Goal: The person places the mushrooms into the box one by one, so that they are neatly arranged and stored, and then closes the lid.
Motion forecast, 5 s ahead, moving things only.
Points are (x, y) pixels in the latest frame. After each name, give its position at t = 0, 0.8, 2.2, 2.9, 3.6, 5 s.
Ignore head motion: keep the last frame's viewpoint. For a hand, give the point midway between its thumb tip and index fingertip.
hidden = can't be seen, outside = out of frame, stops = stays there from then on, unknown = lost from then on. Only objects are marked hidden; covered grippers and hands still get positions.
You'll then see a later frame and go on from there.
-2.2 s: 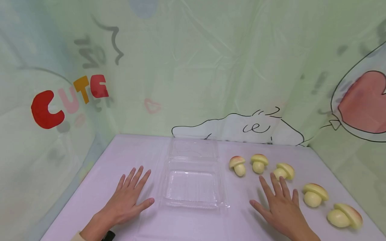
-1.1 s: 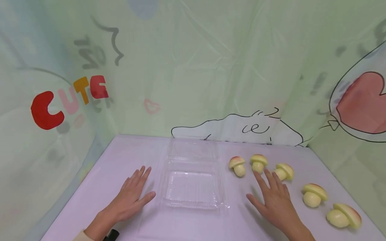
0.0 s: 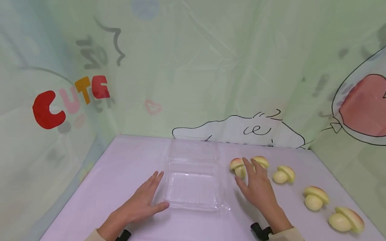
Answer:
yellow toy mushroom with reddish cap: (238, 167) (238, 167) (239, 165) (235, 157) (221, 155) (188, 166)
right hand: (249, 167) (246, 162) (248, 162) (246, 155) (230, 154) (196, 165)

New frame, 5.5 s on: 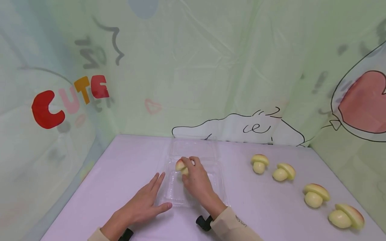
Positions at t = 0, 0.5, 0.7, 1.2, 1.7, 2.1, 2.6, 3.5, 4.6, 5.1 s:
yellow toy mushroom with reddish cap: (183, 167) (179, 171) (177, 172) stops
right hand: (192, 166) (188, 170) (187, 171) (185, 172) (185, 172) (186, 170) (189, 166) (207, 156) (230, 152) (240, 153)

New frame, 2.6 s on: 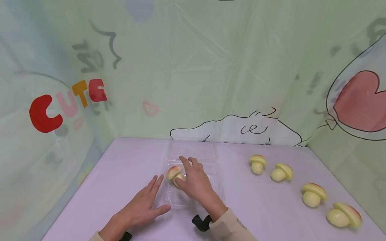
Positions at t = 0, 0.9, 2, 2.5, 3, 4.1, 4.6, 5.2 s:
right hand: (187, 167) (205, 157) (227, 153) (238, 153) (254, 154) (265, 161) stops

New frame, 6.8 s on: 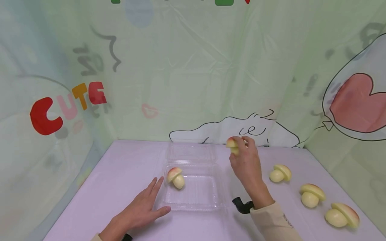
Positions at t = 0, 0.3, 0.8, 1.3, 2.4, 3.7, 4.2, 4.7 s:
yellow toy mushroom with reddish cap: (234, 146) (227, 146) (216, 150) (204, 156) (192, 170) (191, 177) stops
right hand: (242, 147) (236, 148) (224, 151) (212, 157) (200, 171) (199, 177) (199, 176) (199, 173)

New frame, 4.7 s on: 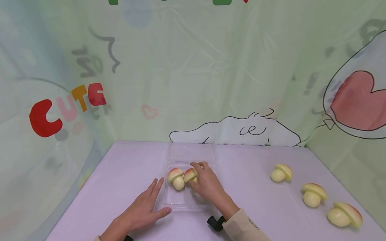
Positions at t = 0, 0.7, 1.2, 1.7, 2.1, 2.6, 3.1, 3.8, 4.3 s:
right hand: (200, 173) (202, 166) (204, 164) (211, 160) (217, 158) (226, 156) (236, 154) (250, 153) (261, 154)

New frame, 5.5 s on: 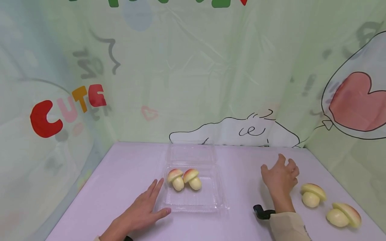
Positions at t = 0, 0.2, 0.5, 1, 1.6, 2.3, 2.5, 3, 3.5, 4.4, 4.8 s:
yellow toy mushroom with reddish cap: (281, 173) (281, 173) (281, 173) (281, 173) (279, 172) (276, 171) (276, 170) (273, 165) (268, 161) (256, 155) (249, 155)
right hand: (282, 161) (284, 164) (285, 167) (285, 169) (285, 170) (283, 169) (283, 168) (280, 164) (275, 159) (262, 155) (255, 155)

